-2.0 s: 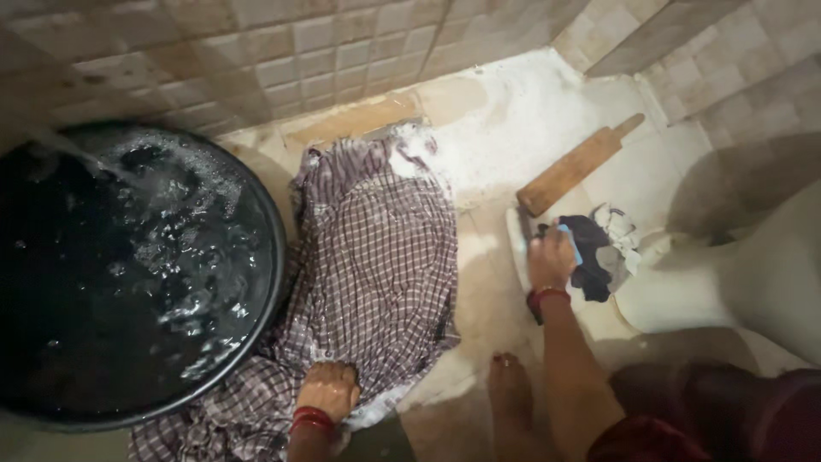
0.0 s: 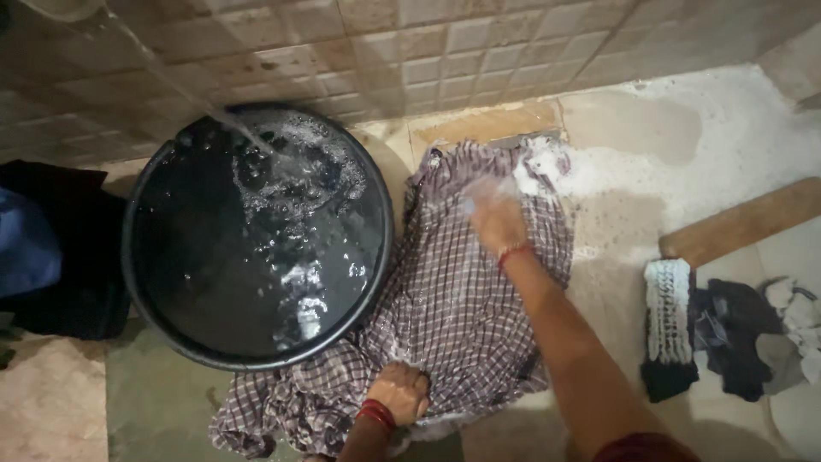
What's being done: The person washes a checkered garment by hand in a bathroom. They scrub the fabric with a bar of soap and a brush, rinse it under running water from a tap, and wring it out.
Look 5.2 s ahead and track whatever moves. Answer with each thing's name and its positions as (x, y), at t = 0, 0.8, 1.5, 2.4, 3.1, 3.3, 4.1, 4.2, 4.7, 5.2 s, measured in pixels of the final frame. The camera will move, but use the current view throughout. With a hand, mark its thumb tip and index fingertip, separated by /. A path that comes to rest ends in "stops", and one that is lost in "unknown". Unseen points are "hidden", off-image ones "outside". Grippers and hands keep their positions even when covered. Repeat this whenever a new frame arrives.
purple checkered garment: (443, 314) (455, 285) (446, 307) (445, 291) (450, 287) (443, 300) (433, 313) (447, 303) (448, 296) (447, 332)
maroon scrub brush with white bristles: (667, 311) (667, 311) (667, 311) (667, 311) (698, 301) (655, 291) (484, 304) (449, 346) (445, 331) (501, 257)
blue soap bar: (477, 199) (377, 329) (494, 228) (434, 334) (721, 349) stops
left hand: (425, 398)/(419, 387) (426, 396)/(421, 387) (425, 398)/(419, 388) (420, 395)/(415, 386) (424, 391)/(418, 383) (421, 392)/(416, 384) (422, 402)/(418, 390) (422, 401)/(417, 390) (426, 404)/(421, 394) (499, 407)/(486, 412)
right hand: (456, 218)/(459, 215) (400, 304)/(387, 297) (487, 253)/(480, 241) (434, 339)/(424, 328) (650, 295)/(692, 282) (618, 297)/(645, 267) (469, 282)/(476, 254) (439, 311)/(441, 293) (441, 320)/(442, 302) (485, 282)/(481, 241)

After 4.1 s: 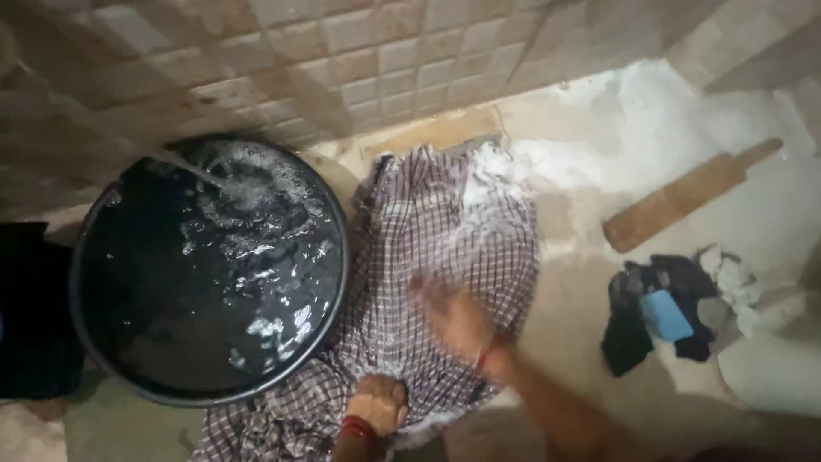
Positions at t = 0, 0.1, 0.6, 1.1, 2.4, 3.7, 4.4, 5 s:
purple checkered garment: (404, 314) (418, 303) (417, 296) (421, 331) (426, 334) (423, 338) (412, 343) (435, 338)
maroon scrub brush with white bristles: (436, 300) (408, 345) (407, 331) (454, 251) (459, 239) (452, 215) (429, 281) (477, 214)
left hand: (403, 404)/(398, 392) (403, 403)/(397, 392) (407, 404)/(401, 396) (478, 396)/(466, 404) (378, 412)/(369, 401) (378, 403)/(376, 387) (384, 398)/(382, 380) (418, 323)/(426, 303)
right hand: (430, 280)/(434, 252) (403, 312)/(404, 294) (407, 320)/(407, 303) (448, 278)/(438, 238) (452, 259)/(443, 231) (443, 239)/(444, 223) (441, 284)/(431, 257) (469, 243)/(473, 201)

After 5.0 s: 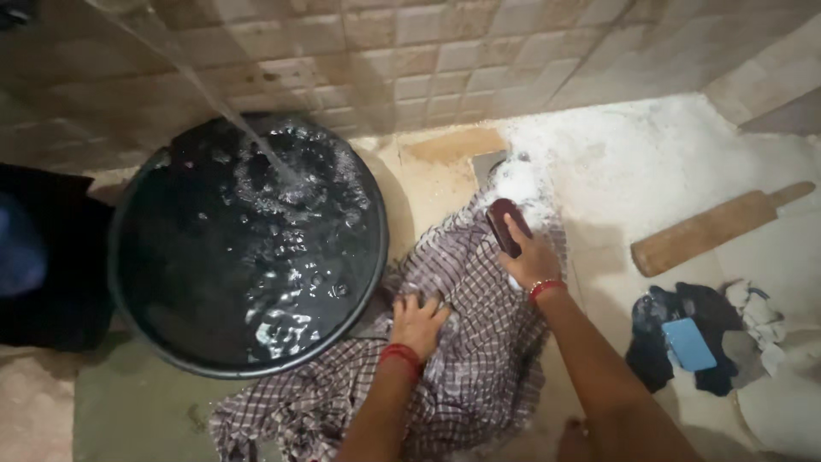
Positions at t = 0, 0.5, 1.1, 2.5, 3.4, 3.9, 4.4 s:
purple checkered garment: (449, 346) (439, 344) (437, 340) (434, 341) (433, 349) (434, 344) (444, 325)
maroon scrub brush with white bristles: (509, 228) (493, 226) (516, 236) (496, 216) (618, 290) stops
left hand: (433, 329)/(443, 310) (403, 394)/(395, 377) (408, 389)/(399, 377) (404, 390)/(395, 373) (445, 353)/(442, 328) (427, 349)/(432, 312) (448, 325)/(442, 286)
right hand: (494, 256)/(504, 215) (473, 249)/(469, 225) (500, 263)/(511, 229) (495, 245)/(498, 206) (465, 354)/(454, 322) (463, 344)/(448, 312) (465, 315)/(453, 277)

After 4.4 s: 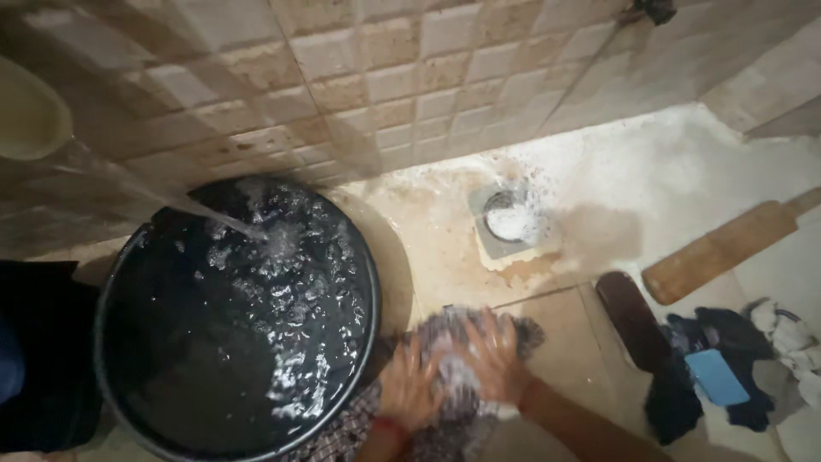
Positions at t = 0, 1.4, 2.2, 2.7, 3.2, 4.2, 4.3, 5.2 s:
purple checkered garment: (443, 379) outside (414, 433) (473, 323) (457, 305) (453, 254) (445, 257) (446, 274)
maroon scrub brush with white bristles: (632, 321) (632, 321) (632, 321) (632, 321) (632, 321) (632, 321) (632, 321) (449, 346)
left hand: (447, 379)/(437, 335) outside/(356, 459) (403, 424)/(385, 381) (375, 440)/(387, 426) (394, 345)/(395, 346) (437, 269)/(435, 243) (443, 299)/(439, 271) outside/(466, 444)
right hand: (465, 364)/(448, 325) outside (444, 406)/(424, 369) (520, 408)/(503, 393) (477, 392)/(458, 369) (478, 281)/(477, 252) (474, 288)/(474, 256) (448, 347)/(453, 324)

